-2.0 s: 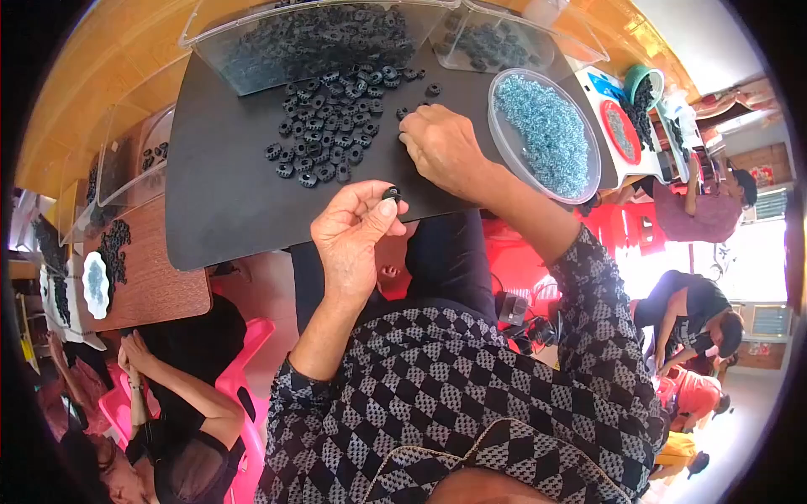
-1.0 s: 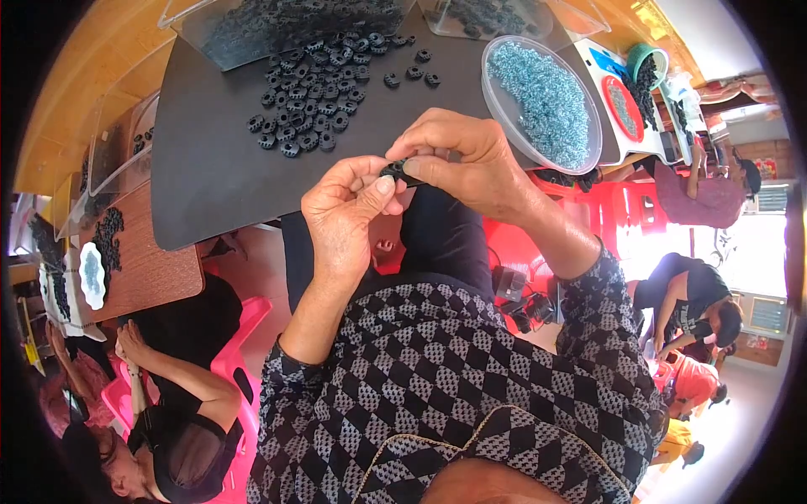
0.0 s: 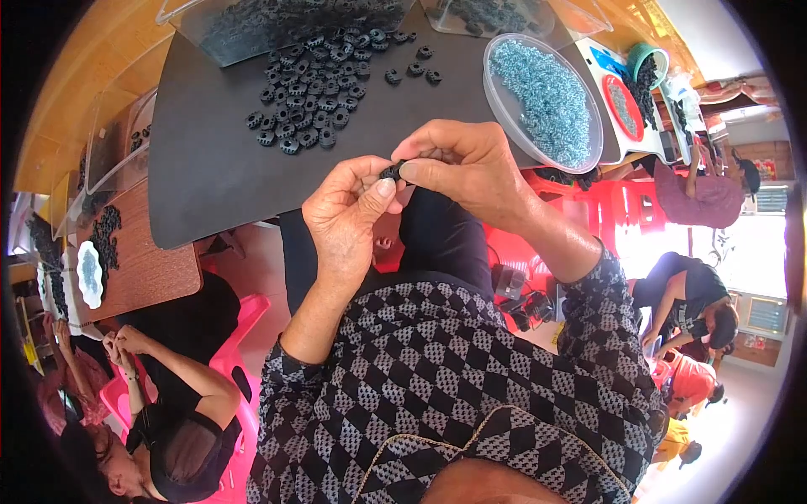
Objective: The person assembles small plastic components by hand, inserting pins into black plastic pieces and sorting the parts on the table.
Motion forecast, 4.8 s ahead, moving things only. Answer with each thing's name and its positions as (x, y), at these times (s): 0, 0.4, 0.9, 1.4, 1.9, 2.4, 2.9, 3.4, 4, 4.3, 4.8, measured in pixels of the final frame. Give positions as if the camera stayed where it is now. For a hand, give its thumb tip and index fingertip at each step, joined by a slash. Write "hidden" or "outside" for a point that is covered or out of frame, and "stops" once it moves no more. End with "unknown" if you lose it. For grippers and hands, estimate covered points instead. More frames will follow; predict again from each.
black ribbed plastic piece: (388, 174) (388, 178) (387, 180) (384, 185) (389, 186) (383, 194) (383, 193) (382, 182) (386, 184) (384, 183) (398, 181)
small black plastic piece: (400, 166) (397, 173) (398, 174) (393, 182) (399, 184) (391, 191) (390, 189) (388, 182) (390, 181) (388, 182) (402, 180)
left hand: (394, 181)/(389, 163) (394, 183)/(391, 167) (391, 184)/(389, 170) (389, 187)/(389, 177) (391, 189)/(391, 179) (390, 197)/(386, 186) (387, 197)/(386, 187) (384, 190)/(382, 178) (371, 183)/(382, 175) (369, 180)/(377, 171) (390, 182)/(394, 173)
right hand: (411, 167)/(404, 164) (410, 171)/(403, 163) (411, 174)/(409, 174) (408, 203)/(422, 188) (415, 191)/(427, 188) (406, 220)/(419, 198) (404, 203)/(410, 196) (398, 197)/(399, 177) (387, 202)/(405, 187) (385, 203)/(403, 188) (399, 197)/(405, 165)

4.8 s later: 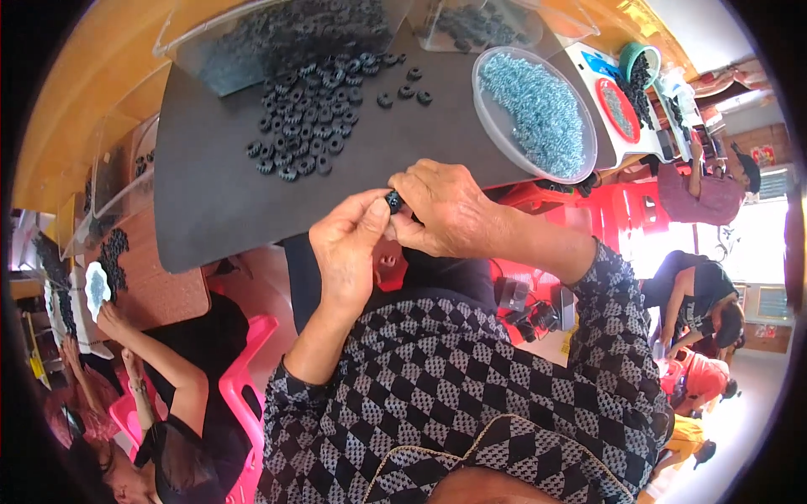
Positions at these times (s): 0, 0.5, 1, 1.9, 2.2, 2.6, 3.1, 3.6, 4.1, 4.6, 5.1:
black ribbed plastic piece: (393, 202) outside hidden hidden hidden hidden hidden hidden hidden hidden hidden
small black plastic piece: (397, 200) outside hidden hidden hidden hidden hidden hidden hidden hidden hidden
black ribbed plastic piece: (414, 74) (414, 74) (414, 74) (414, 74) (414, 74) (414, 74) (411, 83) (409, 91) (404, 110) (413, 112) (421, 132)
left hand: (385, 203)/(389, 194) (434, 123)/(439, 86) (376, 130)/(382, 110) (373, 150)/(373, 120) (375, 140)/(373, 110) (393, 145)/(395, 130) (385, 90)/(386, 84) (391, 98)/(400, 83) (378, 111)/(387, 109) (385, 113)/(397, 114) (393, 134)/(404, 134)
right hand: (395, 217)/(399, 186) outside outside (419, 79)/(402, 70) (413, 76)/(408, 72) (414, 98)/(408, 100) (418, 124)/(413, 116) (409, 140)/(413, 135) (411, 150)/(406, 128) (477, 90)/(471, 82) (496, 99)/(488, 93)

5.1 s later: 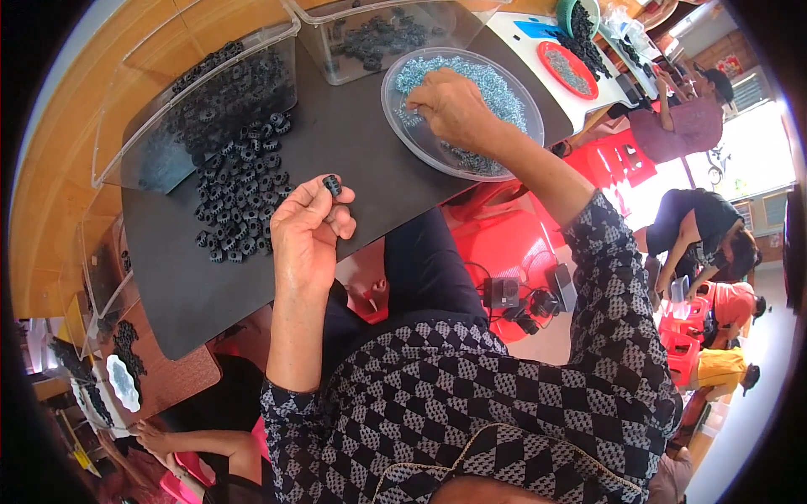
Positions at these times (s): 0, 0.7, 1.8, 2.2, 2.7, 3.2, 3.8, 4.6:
black ribbed plastic piece: (332, 185) (332, 188) (346, 203) (348, 204) (341, 198) (314, 170) (316, 174) (329, 200)
left hand: (323, 184)/(335, 179) (325, 186)/(336, 182) (337, 204)/(342, 195) (336, 201)/(345, 196) (325, 191)/(340, 193) (300, 171)/(315, 166) (300, 177)/(313, 170) (317, 202)/(325, 189)
right hand: (424, 108)/(415, 105) (423, 122)/(422, 118) (356, 185)/(344, 172) (365, 209)/(338, 194) (354, 206)/(329, 180) (331, 213)/(321, 201) (331, 203)/(326, 193) (351, 193)/(339, 182)

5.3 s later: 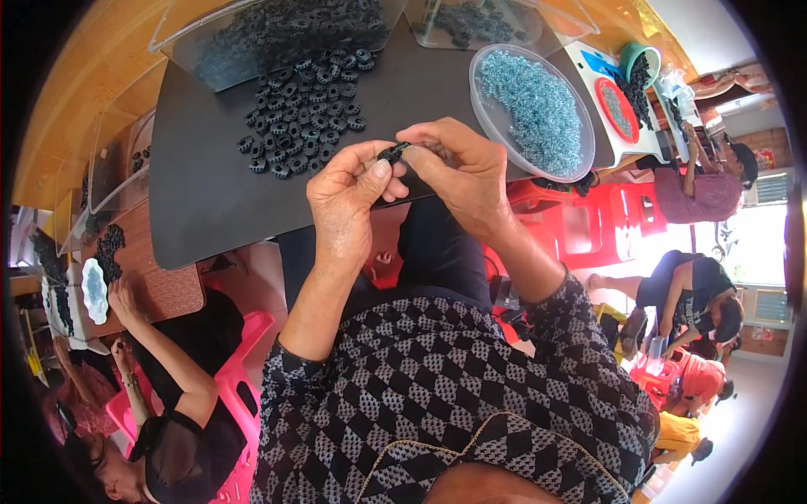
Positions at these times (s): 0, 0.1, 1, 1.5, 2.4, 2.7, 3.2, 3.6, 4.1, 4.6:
black ribbed plastic piece: (388, 156) (388, 157) (383, 148) (385, 154) (381, 168) (384, 173) (377, 177) stops
small black plastic piece: (401, 147) (400, 149) (406, 145) (401, 147) (391, 164) (395, 169) (386, 173) stops
left hand: (386, 161)/(392, 145) (385, 162)/(391, 146) (381, 155)/(388, 140) (384, 159)/(387, 142) (383, 175)/(384, 157) (386, 178)/(388, 160) (381, 180)/(380, 163) stops
right hand: (416, 153)/(408, 137) (413, 154)/(406, 140) (419, 150)/(412, 133) (416, 153)/(407, 136) (410, 165)/(402, 157) (410, 169)/(400, 160) (399, 178)/(397, 169) (391, 176)/(382, 167) (398, 176)/(399, 165) (399, 171)/(397, 168)

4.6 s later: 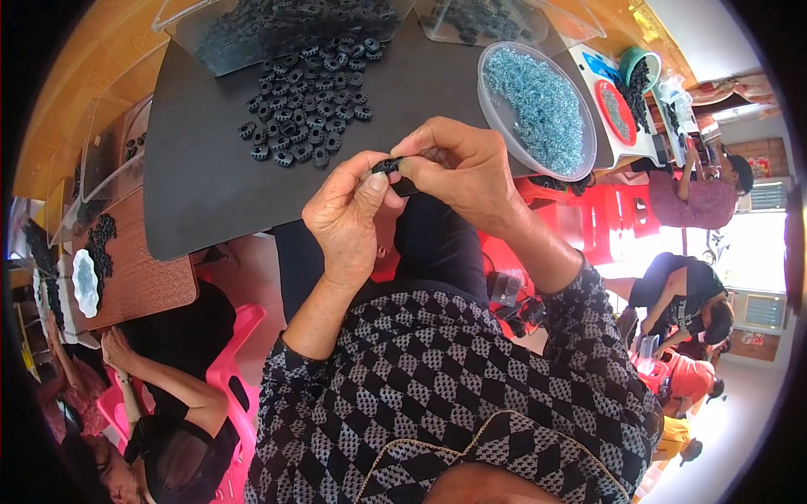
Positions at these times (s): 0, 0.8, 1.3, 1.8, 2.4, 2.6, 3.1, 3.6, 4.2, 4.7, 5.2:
small black plastic piece: (395, 163) (384, 167) (385, 160) (386, 154) (387, 151) (388, 149) (389, 146) (393, 147) (393, 158) (393, 162) (401, 162)
left hand: (384, 173)/(384, 155) (380, 173)/(379, 153) (379, 166)/(382, 151) (377, 160)/(383, 145) (378, 156)/(386, 146) (381, 154)/(387, 147) (372, 148)/(378, 143) (369, 152)/(387, 154) (373, 162)/(389, 167) (373, 162)/(389, 165) (381, 166)/(398, 169)
right hand: (408, 162)/(405, 159) (403, 164)/(395, 156) (400, 162)/(390, 149) (402, 164)/(389, 135) (398, 163)/(384, 134) (403, 163)/(390, 137) (394, 175)/(389, 126) (399, 169)/(400, 136) (397, 175)/(406, 161) (394, 176)/(399, 152) (405, 170)/(402, 135)

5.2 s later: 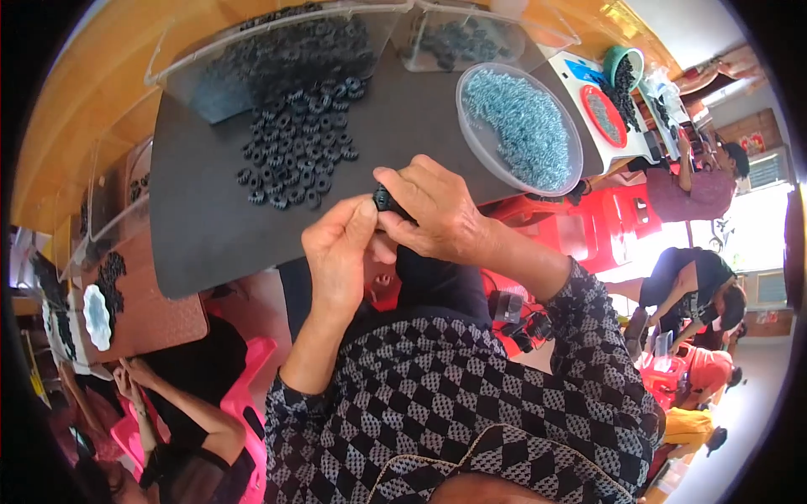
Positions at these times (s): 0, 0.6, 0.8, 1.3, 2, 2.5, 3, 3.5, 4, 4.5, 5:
black ribbed plastic piece: (383, 199) outside hidden hidden hidden hidden hidden hidden hidden hidden hidden
small black plastic piece: (387, 198) outside hidden hidden hidden hidden hidden hidden hidden hidden hidden
black ribbed plastic piece: hidden hidden hidden hidden (372, 135) (372, 129) (368, 174) (376, 182) (380, 188) (386, 191) (390, 195)
left hand: (369, 204)/(386, 204) (355, 170)/(349, 135) (355, 170)/(350, 139) (343, 180)/(350, 151) (342, 192)/(347, 164) (327, 178)/(331, 154) (361, 183)/(361, 154) (376, 190)/(371, 172) (383, 196)/(383, 182) (388, 199)/(386, 184) (392, 202)/(389, 184)
right hand: (393, 205)/(385, 173) outside outside (371, 102)/(335, 80) (408, 105)/(395, 94) (373, 139)/(382, 129) (379, 166)/(374, 167) (398, 177)/(387, 175) (499, 128)/(495, 121) (487, 126)/(493, 129) (412, 192)/(417, 197)

